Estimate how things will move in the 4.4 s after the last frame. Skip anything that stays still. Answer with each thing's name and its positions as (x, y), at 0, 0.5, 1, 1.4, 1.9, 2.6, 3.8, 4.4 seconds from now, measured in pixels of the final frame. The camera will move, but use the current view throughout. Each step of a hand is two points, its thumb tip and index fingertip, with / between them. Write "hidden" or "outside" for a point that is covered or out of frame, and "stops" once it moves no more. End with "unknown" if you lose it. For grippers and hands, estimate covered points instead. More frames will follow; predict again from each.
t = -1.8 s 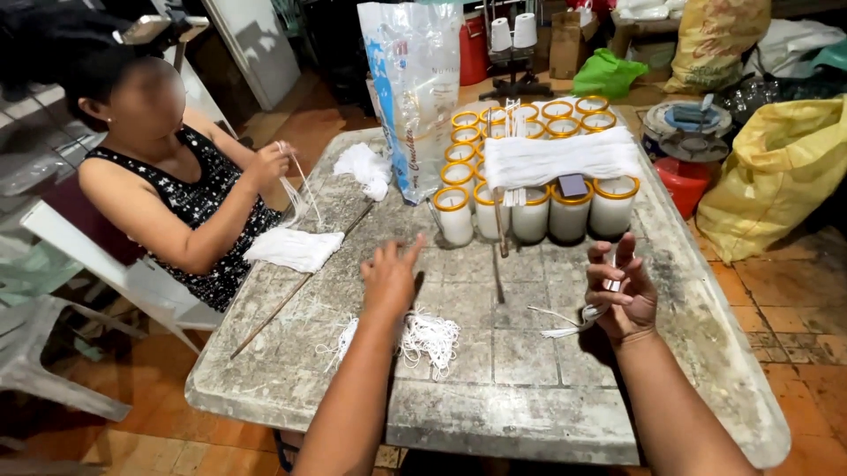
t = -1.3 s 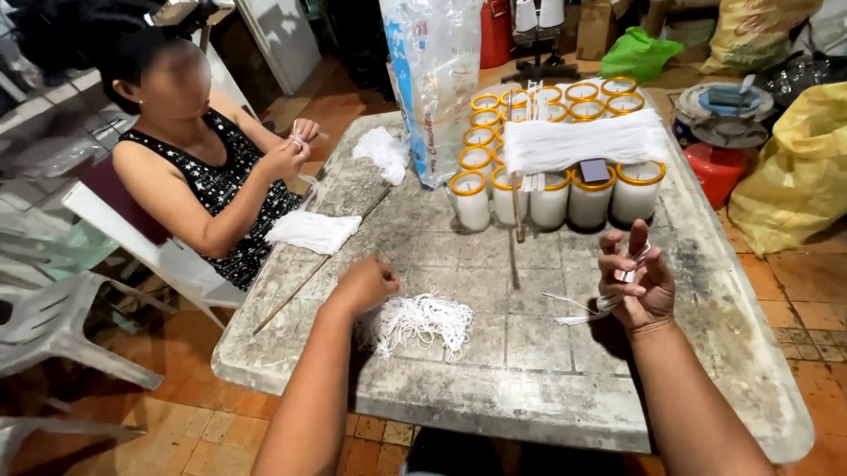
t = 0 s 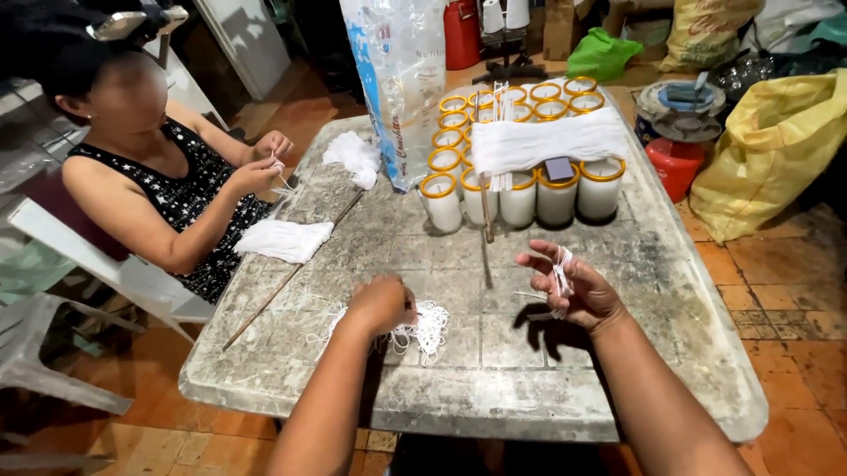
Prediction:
bundle of looped white wicks: (561, 278) (539, 295) (524, 304) (559, 264) (559, 259) (601, 249) (594, 298) (589, 301)
tangled pile of white strings: (404, 328) (383, 329) (383, 329) (402, 325) (362, 320) stops
single white string: hidden (481, 280) (473, 272) (495, 300) (499, 298) (485, 279) (525, 269) (520, 277)
left hand: (416, 316)/(412, 312) (478, 292)/(474, 291) (451, 248)/(450, 251) (419, 327)/(422, 318) (479, 290)/(484, 273) (403, 255)/(400, 254) (454, 280)/(456, 279) (454, 300)/(449, 299)
right hand: (566, 266)/(533, 243) (519, 285)/(488, 269) (500, 306)/(494, 305) (529, 274)/(528, 274) (519, 270)/(520, 266) (565, 255)/(572, 259) (619, 233)/(614, 244) (605, 231)/(599, 243)

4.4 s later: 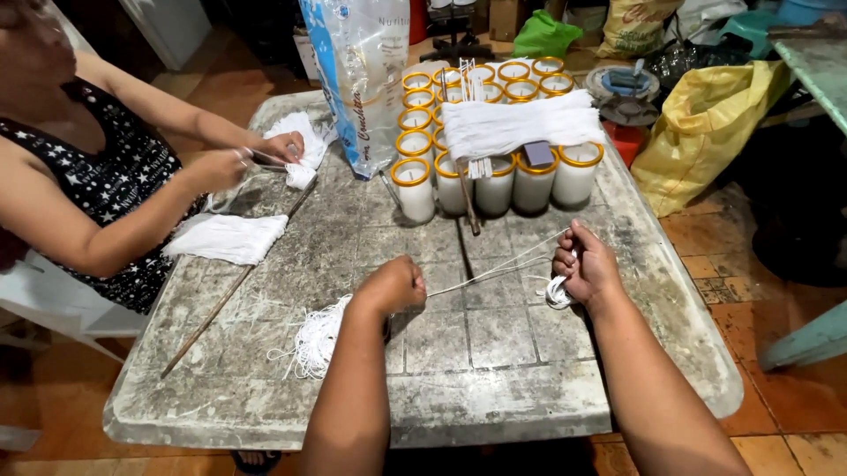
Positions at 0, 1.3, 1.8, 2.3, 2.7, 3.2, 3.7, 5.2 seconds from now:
bundle of looped white wicks: (559, 291) (537, 257) (516, 287) (527, 260) (531, 261) (518, 280) (567, 272) (534, 300)
tangled pile of white strings: (322, 338) (322, 338) (322, 338) (322, 338) (322, 338) (322, 338) (322, 338) (400, 331)
single white string: (492, 271) (494, 255) (494, 257) (495, 258) (495, 257) (501, 252) (512, 251) hidden
left hand: (426, 299)/(420, 298) (504, 267)/(502, 266) (511, 269)/(508, 261) (494, 264)/(488, 259) (495, 255)/(491, 252) (496, 255)/(496, 249) (454, 256)/(452, 251) (369, 292)/(364, 287)
right hand: (572, 220)/(567, 233) (494, 257)/(494, 253) (496, 260)/(491, 260) (501, 255)/(496, 256) (495, 260)/(496, 252) (523, 244)/(519, 247) (603, 214)/(606, 195) (527, 235)/(522, 244)

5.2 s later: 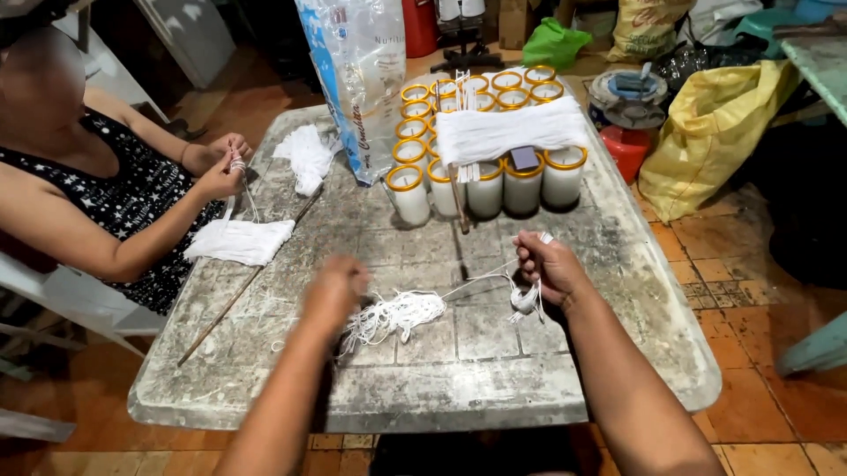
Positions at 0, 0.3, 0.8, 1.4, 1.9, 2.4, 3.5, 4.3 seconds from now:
bundle of looped white wicks: (527, 294) (530, 294) (538, 294) (537, 293) (537, 292) (542, 288) (510, 259) (519, 254)
tangled pile of white strings: (392, 316) (381, 310) (322, 328) stops
single white string: (474, 280) (473, 277) (475, 276) (482, 274) (484, 272) (468, 240) (496, 260) (489, 257)
left hand: (370, 286)/(366, 281) (372, 322)/(369, 314) (403, 291)/(403, 285) (420, 299)/(415, 300) (423, 306)/(421, 301) (387, 258)/(379, 254) (498, 260)/(494, 258) (488, 259)/(484, 255)
right hand: (519, 232)/(515, 240) (530, 231)/(527, 239) (556, 222)/(550, 233) (551, 221)/(544, 231) (551, 221)/(545, 231) (553, 224)/(552, 224) (492, 261)/(486, 268) (494, 258)/(490, 261)

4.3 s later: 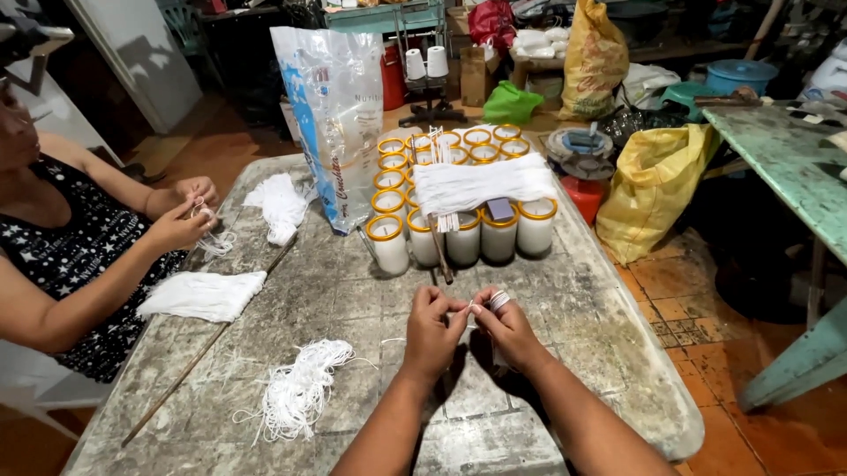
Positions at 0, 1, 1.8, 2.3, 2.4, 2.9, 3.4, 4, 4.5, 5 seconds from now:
bundle of looped white wicks: (499, 303) (503, 333) (616, 315) (530, 404) (511, 405) (501, 407) (486, 400) (568, 409) (570, 409) (563, 415)
tangled pile of white strings: (300, 387) (300, 387) (300, 387) (300, 387) (300, 387) (300, 387) (342, 390) (292, 386) stops
single white string: hidden hidden hidden hidden (424, 354) (387, 342) (427, 372) (489, 372) (453, 380) (454, 374)
left hand: (469, 309)/(465, 305) (470, 302)/(470, 296) (379, 349)/(381, 344) (425, 352)/(423, 351) (426, 329)/(420, 332) (373, 305)/(379, 310) (349, 392)/(350, 383) (419, 392)/(425, 376) (518, 436)/(508, 435) (372, 383)/(371, 382)
right hand: (475, 307)/(471, 310) (493, 287)/(493, 296) (685, 242)/(706, 221) (419, 396)/(416, 336) (408, 386)/(405, 359) (387, 387)/(380, 376) (456, 370)/(460, 368) (554, 338)/(557, 340) (558, 340)/(557, 341) (536, 362)/(537, 359)

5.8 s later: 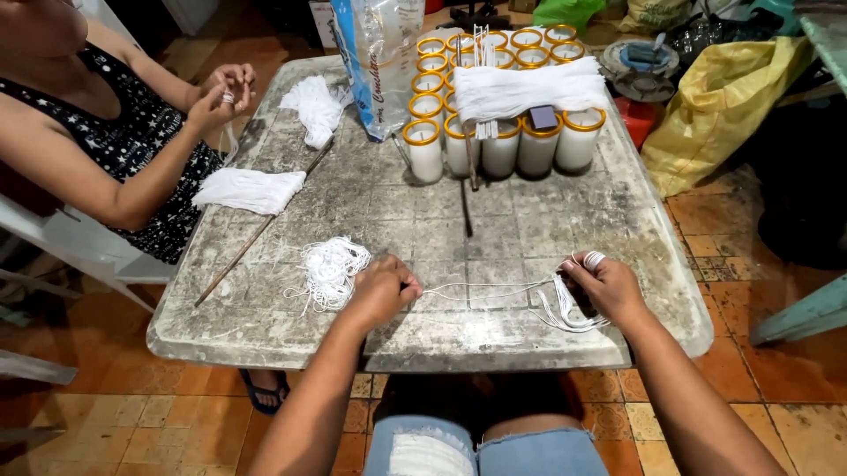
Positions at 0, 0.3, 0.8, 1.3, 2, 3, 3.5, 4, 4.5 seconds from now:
bundle of looped white wicks: (577, 320) (587, 317) (594, 309) (556, 275) (530, 335) (536, 324) (516, 311) (551, 278) (692, 246)
single white string: (483, 288) (484, 285) (498, 288) (519, 270) (503, 268) (509, 271) hidden hidden hidden
left hand: (417, 295)/(413, 296) (422, 291)/(420, 288) (429, 286)/(422, 251) (516, 280)/(518, 273) (500, 269)/(497, 263) (502, 275)/(500, 267) (502, 278)/(505, 278) (508, 306)/(504, 309) (366, 290)/(383, 280)
right hand: (568, 271)/(562, 272) (586, 262)/(575, 268) (576, 257)/(582, 252) (519, 276)/(518, 271) (507, 273)/(509, 271) (528, 265)/(520, 272) (500, 324)/(496, 331) (607, 219)/(557, 211) (657, 223)/(679, 195)

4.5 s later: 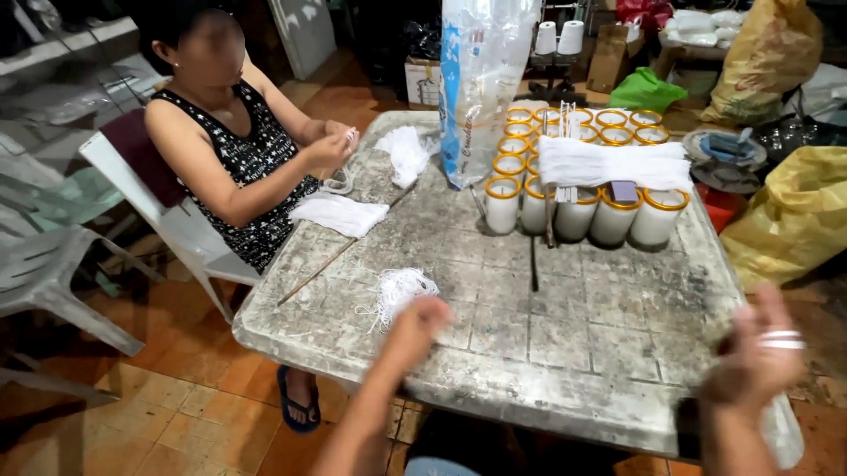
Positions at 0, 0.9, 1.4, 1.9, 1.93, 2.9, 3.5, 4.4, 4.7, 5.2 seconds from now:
bundle of looped white wicks: (781, 341) (604, 383) (602, 383) (658, 400) (662, 401) (657, 381) (662, 379) (677, 389) (677, 389) (675, 338)
single white string: hidden (513, 336) (559, 330) (571, 319) (572, 321) (553, 348) (542, 345) (532, 325) (534, 327) (551, 325)
left hand: (435, 321)/(452, 315) (530, 330)/(514, 336) (502, 342)/(500, 352) (455, 314)/(438, 318) (453, 313)/(436, 317) (541, 352)/(543, 349) (520, 336)/(522, 335) (454, 311)/(454, 310) (459, 316)/(459, 313) (467, 315)/(464, 310)
right hand: (741, 310)/(768, 287) (516, 346)/(509, 328) (609, 328)/(608, 333) (710, 327)/(698, 321) (719, 330)/(712, 326) (564, 354)/(561, 348) (568, 351)/(564, 347) (619, 327)/(617, 333) (624, 326)/(622, 334) (647, 326)/(645, 332)

